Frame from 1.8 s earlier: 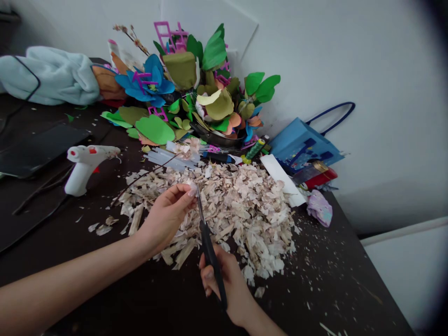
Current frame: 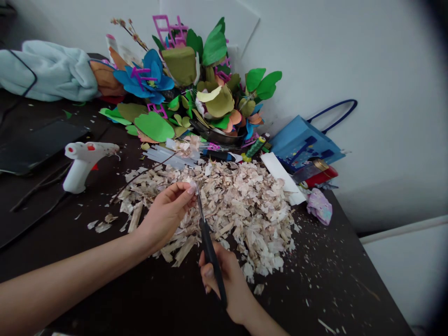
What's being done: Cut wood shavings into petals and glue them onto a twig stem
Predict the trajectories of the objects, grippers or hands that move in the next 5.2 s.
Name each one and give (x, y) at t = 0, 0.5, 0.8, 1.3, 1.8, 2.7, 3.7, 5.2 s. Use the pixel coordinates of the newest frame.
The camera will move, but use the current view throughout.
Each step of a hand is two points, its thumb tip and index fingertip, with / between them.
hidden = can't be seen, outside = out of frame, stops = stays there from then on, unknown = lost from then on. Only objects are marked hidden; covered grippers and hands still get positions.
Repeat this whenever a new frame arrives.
black-handled scissors: (207, 239) (206, 238) (206, 238) (208, 237) (210, 237) (213, 236) (238, 213) (242, 216)
small pale wood shaving petal: (193, 187) (193, 187) (193, 186) (193, 186) (196, 185) (198, 188) (209, 239) (214, 245)
left hand: (199, 188)/(192, 191) (200, 189)/(192, 190) (200, 188)/(192, 190) (198, 187)/(193, 190) (200, 186)/(195, 189) (201, 188)/(195, 190) (212, 239)/(212, 228) (217, 244)/(208, 245)
right hand: (200, 264)/(204, 270) (198, 263)/(204, 268) (198, 263)/(203, 268) (200, 262)/(205, 267) (202, 262)/(206, 265) (211, 261)/(210, 267) (214, 242)/(222, 236) (217, 246)/(224, 238)

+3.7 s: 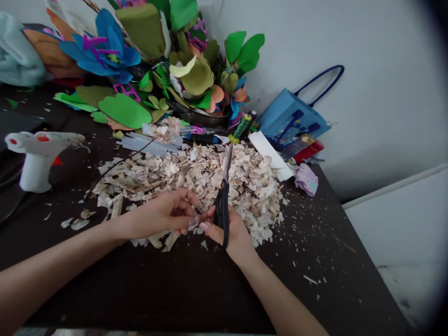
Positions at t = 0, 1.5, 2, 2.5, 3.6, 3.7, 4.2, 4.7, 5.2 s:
black-handled scissors: (223, 193) (227, 196) (230, 196) (226, 196) (227, 196) (227, 196) (224, 197) (207, 211) (205, 216)
small pale wood shaving petal: (195, 222) (200, 226) (200, 222) (198, 223) (199, 222) (199, 222) (199, 220) (186, 193) (179, 182)
left hand: (198, 221)/(198, 211) (203, 225)/(196, 228) (206, 223)/(199, 224) (206, 223)/(198, 226) (207, 223)/(199, 225) (208, 224)/(199, 226) (205, 218)/(198, 222) (193, 190)/(186, 197) (182, 180)/(179, 185)
right hand: (199, 224)/(209, 218) (202, 227)/(210, 219) (202, 225)/(209, 218) (199, 226)/(207, 218) (201, 226)/(208, 219) (201, 226)/(207, 219) (199, 226)/(205, 220) (202, 237)/(206, 236) (207, 238)/(210, 245)

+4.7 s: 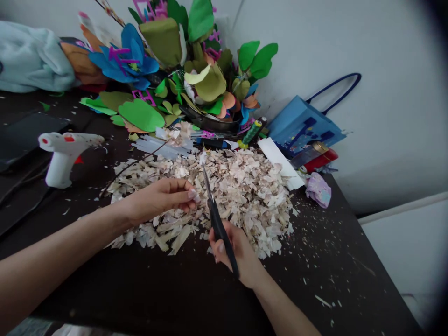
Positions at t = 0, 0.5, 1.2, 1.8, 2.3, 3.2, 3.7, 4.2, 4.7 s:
small pale wood shaving petal: (195, 197) (189, 186) (187, 185) (188, 183) (189, 182) (188, 181) (189, 186) (187, 191) (186, 191)
left hand: (203, 195)/(195, 201) (193, 184)/(189, 189) (191, 184)/(186, 187) (191, 179)/(186, 185) (192, 176)/(186, 184) (192, 176)/(186, 185) (194, 184)/(190, 190) (191, 188)/(186, 192) (191, 191)/(185, 193)
right hand: (210, 243)/(212, 243) (215, 246)/(216, 252) (208, 249)/(216, 253) (208, 246)/(216, 252) (204, 247)/(216, 251) (204, 245)/(215, 250) (214, 244)/(218, 251) (217, 246)/(223, 254) (217, 249)/(225, 252)

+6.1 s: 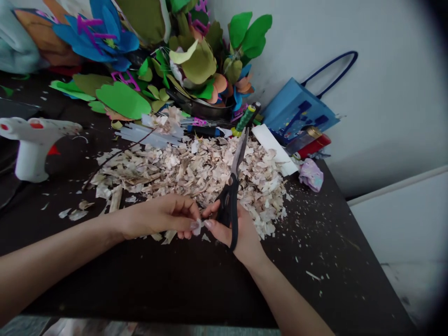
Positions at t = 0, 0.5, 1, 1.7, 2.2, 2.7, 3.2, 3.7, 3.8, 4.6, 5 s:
black-handled scissors: (232, 188) (223, 193) (228, 190) (228, 189) (235, 186) (236, 185) (237, 183) (200, 207) (195, 208) hidden hidden
small pale wood shaving petal: (198, 226) (197, 235) (201, 222) (201, 224) (203, 217) (205, 217) (207, 204) (189, 173) (185, 171) (192, 172) (186, 168)
left hand: (204, 228)/(197, 229) (205, 238)/(195, 241) (205, 224)/(199, 225) (205, 225)/(201, 219) (206, 206)/(197, 221) (206, 219)/(198, 223) (203, 205)/(199, 209) (189, 177)/(186, 181) (185, 173)/(182, 177) (191, 173)/(187, 184) (190, 167)/(187, 178)
right hand: (202, 224)/(213, 213) (201, 232)/(207, 222) (203, 224)/(211, 215) (200, 221)/(211, 214) (209, 217)/(216, 209) (209, 216)/(216, 209) (216, 204)/(217, 207) (200, 222)/(207, 225) (202, 225)/(207, 223) (189, 179)/(192, 181) (184, 161)/(191, 172)

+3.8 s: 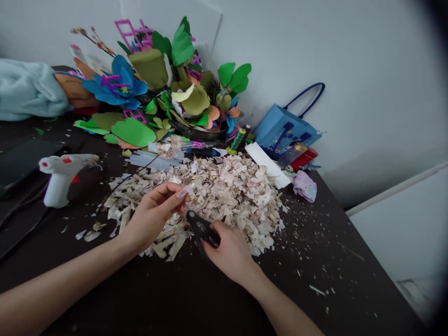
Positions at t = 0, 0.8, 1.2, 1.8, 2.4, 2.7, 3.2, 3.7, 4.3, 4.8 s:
small pale wood shaving petal: (187, 191) (193, 192) (188, 189) (163, 186) (134, 194) (123, 197) (140, 183) (141, 171) (132, 154) (131, 156)
white hot glue gun: (65, 171) (65, 171) (65, 171) (65, 171) (65, 171) (65, 171) (65, 171) (56, 167) (55, 175) (53, 176)
left hand: (187, 193)/(185, 196) (192, 193)/(189, 202) (191, 188)/(189, 197) (164, 185)/(162, 196) (135, 195)/(136, 205) (122, 193)/(125, 205) (55, 181)/(30, 167) (74, 180)/(69, 186) (66, 196)/(69, 207) (67, 197)/(63, 212)
right hand: (203, 240)/(208, 238) (191, 198)/(193, 200) (186, 184)/(192, 191) (160, 182)/(169, 190) (124, 188)/(142, 196) (115, 192)/(133, 198) (135, 182)/(148, 188) (140, 170)/(148, 176) (133, 152)/(141, 158) (130, 154)/(139, 161)

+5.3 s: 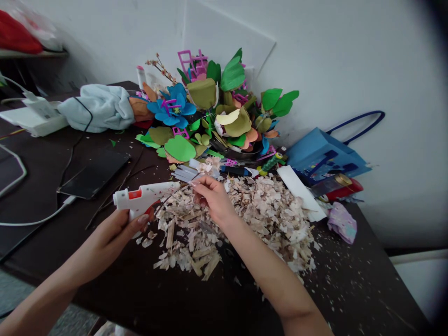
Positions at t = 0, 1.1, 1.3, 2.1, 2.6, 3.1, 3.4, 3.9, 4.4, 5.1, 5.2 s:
small pale wood shaving petal: (190, 185) (191, 187) (190, 188) (216, 196) (222, 197) (227, 193) (231, 182) (232, 172) (223, 171) (220, 174) (220, 174)
white hot glue gun: (142, 200) (138, 198) (138, 198) (130, 189) stops
twig stem with wood shaving flowers: (197, 175) (197, 175) (197, 175) (197, 175) (197, 176) (199, 174) (208, 170) (213, 169) (214, 175) (214, 180) (214, 180)
right hand: (191, 184)/(195, 189) (190, 186)/(194, 191) (190, 189)/(194, 193) (217, 198)/(219, 201) (224, 198)/(224, 202) (229, 194)/(229, 197) (235, 183)/(235, 186) (235, 173)/(236, 175) (226, 171)/(227, 176) (219, 175)/(220, 178) (219, 175)/(220, 179)

